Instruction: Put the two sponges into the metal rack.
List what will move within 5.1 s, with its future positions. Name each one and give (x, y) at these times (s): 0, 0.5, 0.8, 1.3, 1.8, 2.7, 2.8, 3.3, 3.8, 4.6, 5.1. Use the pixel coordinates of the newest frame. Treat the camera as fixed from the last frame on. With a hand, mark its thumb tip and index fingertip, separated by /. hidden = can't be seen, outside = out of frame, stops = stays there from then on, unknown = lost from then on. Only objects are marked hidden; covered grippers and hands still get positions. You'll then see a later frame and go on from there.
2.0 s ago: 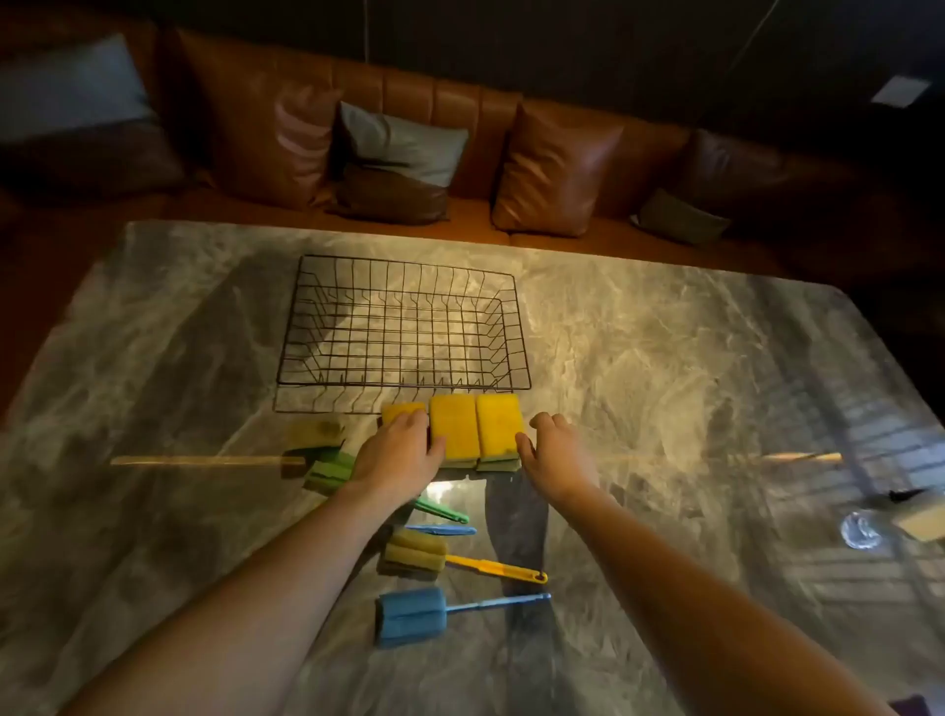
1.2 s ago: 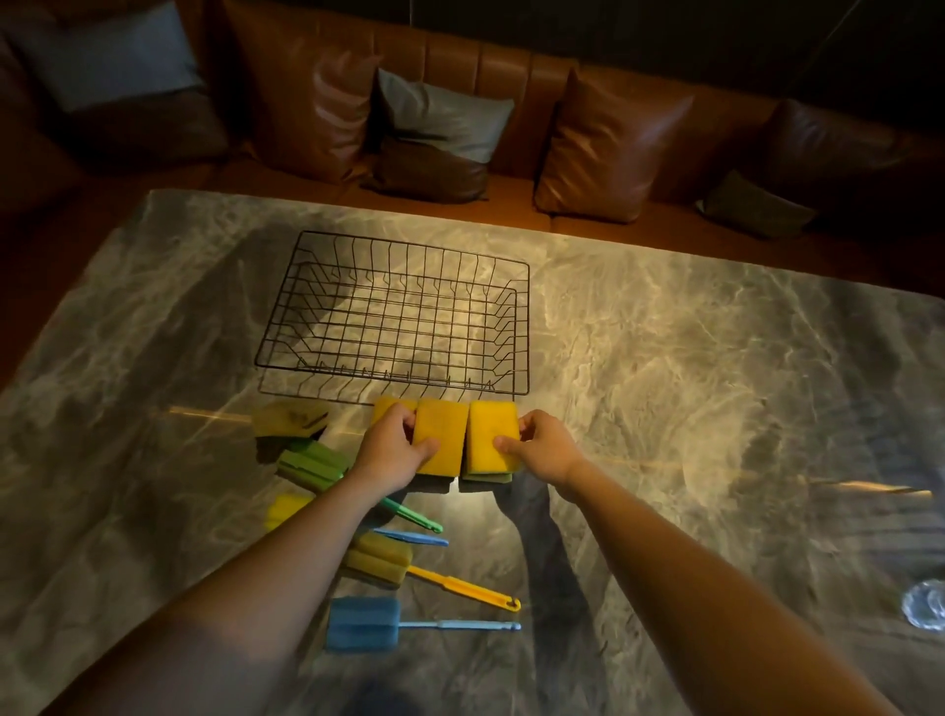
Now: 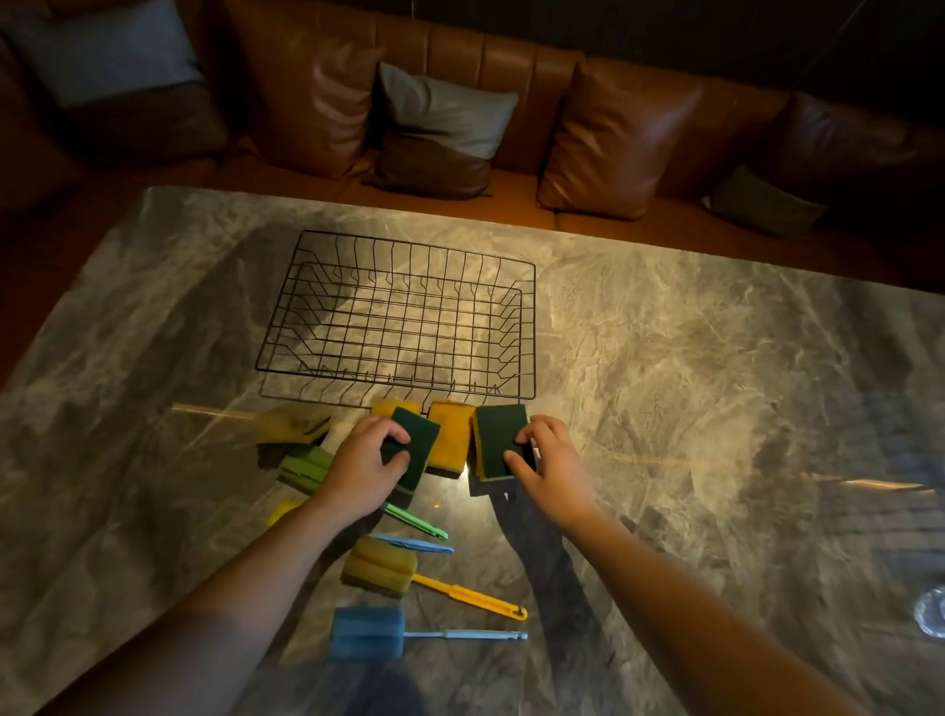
yellow and green sponge: (412, 447) (407, 441) (367, 365) (369, 293) stops
yellow and green sponge: (501, 440) (488, 446) (468, 370) (437, 316) (424, 314) (405, 304) (405, 303) (425, 303) (420, 296) stops
yellow and green sponge: (391, 410) (391, 410) (391, 410) (391, 410) (391, 410) (391, 410) (391, 410) (391, 410) (391, 410) (399, 431) (406, 435)
yellow and green sponge: (497, 468) (497, 468) (497, 468) (497, 468) (497, 468) (497, 468) (497, 468) (497, 468) (497, 468) (503, 452) (513, 443)
left hand: (403, 457)/(408, 442) (394, 439)/(386, 426) (350, 364)/(344, 347) (351, 289)/(353, 278) (336, 288)/(327, 264) (345, 319)/(314, 275) (347, 321)/(315, 276) (364, 323)/(336, 275) (367, 388)/(361, 361) (403, 440)/(376, 427) (425, 459)/(402, 426)
right hand: (507, 454)/(514, 442) (500, 452)/(511, 432) (479, 378)/(488, 356) (446, 313)/(453, 303) (434, 313)/(441, 303) (413, 299)/(417, 290) (413, 299)/(417, 291) (432, 305)/(445, 288) (470, 367)/(473, 359) (504, 462)/(523, 459) (493, 471)/(525, 443)

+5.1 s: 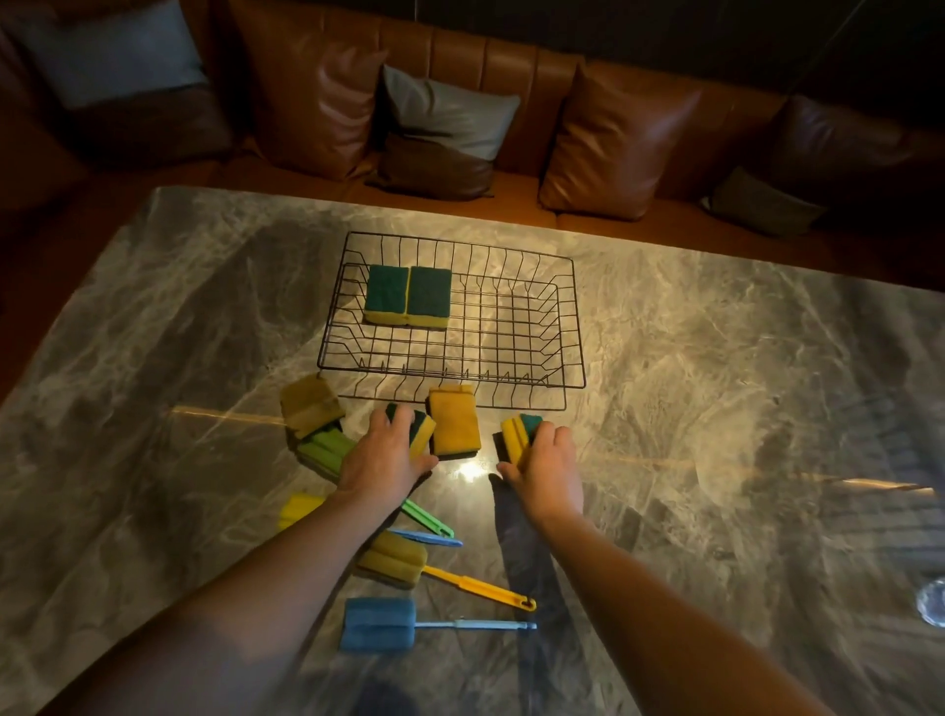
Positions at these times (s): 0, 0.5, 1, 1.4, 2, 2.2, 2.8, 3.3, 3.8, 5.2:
yellow and green sponge: (415, 428) (415, 437) (412, 440) (425, 369) (483, 292) (479, 297) (469, 296) stops
yellow and green sponge: (520, 437) (514, 456) (514, 462) (539, 375) (540, 295) (522, 297) (507, 297) stops
left hand: (434, 452)/(411, 419) (410, 423)/(393, 413) (405, 434)/(387, 428) (415, 362)/(404, 362) (469, 289)/(461, 295) (463, 290)/(459, 287) (466, 313)/(464, 280) (463, 317)/(466, 287) (454, 317)/(447, 288) (287, 429)/(276, 443)
right hand: (501, 463)/(532, 436) (528, 452)/(546, 438) (524, 466)/(538, 466) (552, 382)/(562, 383) (549, 298)/(560, 297) (532, 300)/(542, 299) (520, 302)/(524, 299) (511, 325)/(524, 297) (509, 334)/(518, 311) (458, 439)/(487, 437)

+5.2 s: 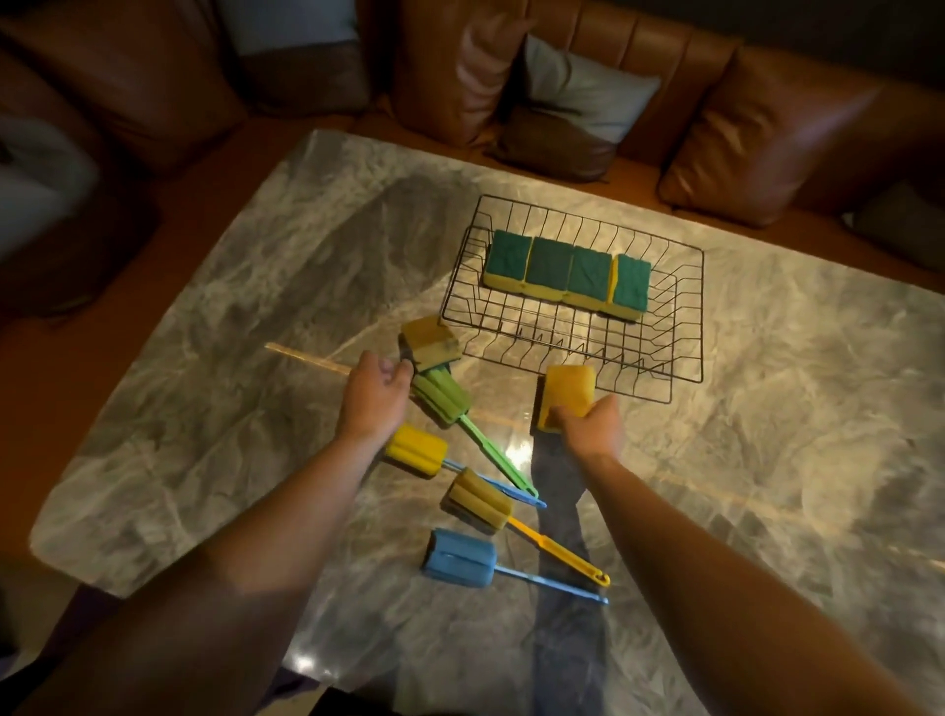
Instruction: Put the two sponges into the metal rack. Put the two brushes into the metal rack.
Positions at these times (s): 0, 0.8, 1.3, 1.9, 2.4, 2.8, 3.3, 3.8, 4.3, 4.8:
yellow and green sponge: (567, 397) (590, 415) (582, 431) (596, 390) (578, 260) (555, 246) stops
yellow and green sponge: (430, 343) (523, 381) (529, 412) (512, 360) (505, 237) stops
left hand: (408, 362)/(396, 374) (516, 419)/(513, 374) (531, 406)/(525, 376) (499, 352)/(497, 340) (491, 231)/(492, 228) (497, 224)/(493, 214) (502, 243)/(493, 217) (477, 276)/(467, 252) (432, 466)/(437, 439) (428, 472)/(442, 432)
right hand: (558, 406)/(586, 411) (578, 446)/(607, 425) (602, 439)/(614, 420) (609, 403)/(619, 402) (596, 269)/(601, 270) (573, 250)/(578, 254) (560, 256)/(575, 234) (561, 289)/(568, 269) (541, 500)/(544, 496) (542, 543)/(535, 528)

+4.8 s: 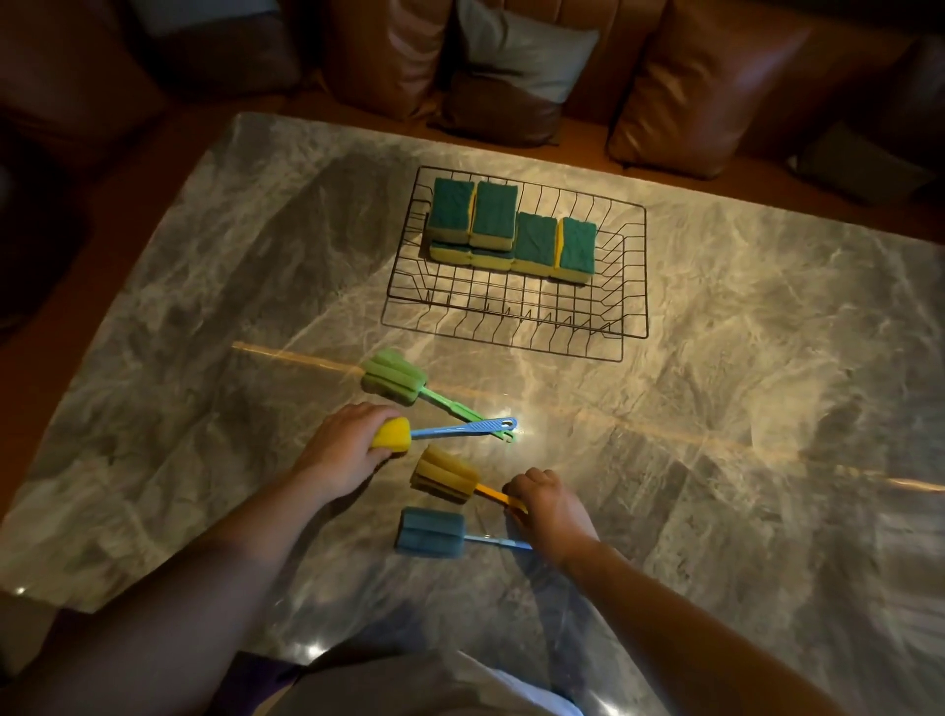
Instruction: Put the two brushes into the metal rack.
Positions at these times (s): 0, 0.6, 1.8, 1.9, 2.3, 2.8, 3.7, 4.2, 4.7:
yellow sponge brush with blue handle: (430, 433) (470, 349) (484, 304) stops
ochre sponge brush with orange handle: (490, 493) (562, 409) (518, 269) (510, 272) (493, 272) stops
green sponge brush: (436, 397) (436, 397) (436, 397) (436, 397) (436, 397) (436, 397) (437, 398) (436, 386) (458, 365)
blue sponge brush: (480, 539) (480, 539) (480, 539) (480, 539) (480, 539) (480, 539) (480, 539) (476, 538) (520, 464)
left hand: (392, 454)/(402, 413) (426, 369)/(433, 330) (444, 295)/(452, 274) (436, 289)/(438, 266) (432, 286)/(409, 234) (432, 285)/(411, 235) (404, 415)/(408, 373) (398, 404)/(398, 379) (406, 364)/(416, 343)
right hand: (509, 508)/(503, 495) (584, 424)/(578, 414) (542, 285)/(536, 270) (538, 289)/(530, 272) (518, 288)/(510, 271) (514, 290)/(502, 276) (486, 470)/(489, 460) (440, 547)/(448, 507) (500, 474)/(502, 455)

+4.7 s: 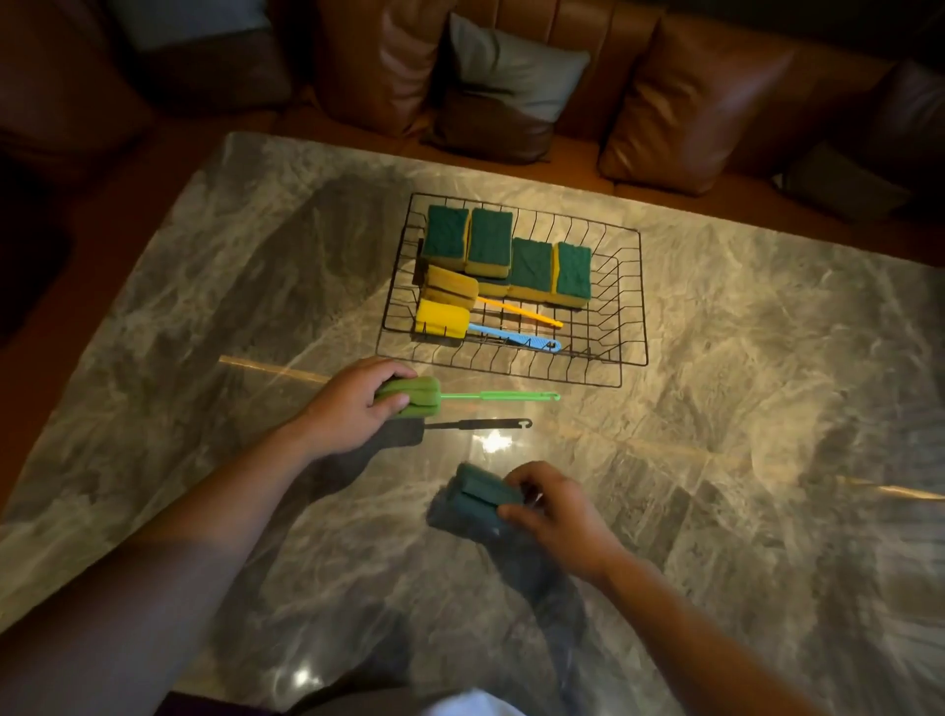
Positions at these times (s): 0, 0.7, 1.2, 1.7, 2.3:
green sponge brush: (459, 396) (499, 301) (486, 315) (468, 318) (468, 318)
blue sponge brush: (524, 499) (547, 249) (488, 278) (468, 283) (467, 284)
left hand: (405, 397)/(416, 375) (453, 291)/(466, 277) (432, 306)/(439, 293) (441, 306)/(443, 253) (435, 306)/(431, 264)
right hand: (504, 511)/(506, 490) (531, 255)/(538, 240) (473, 279)/(478, 261) (461, 290)/(460, 273) (469, 304)/(469, 273)

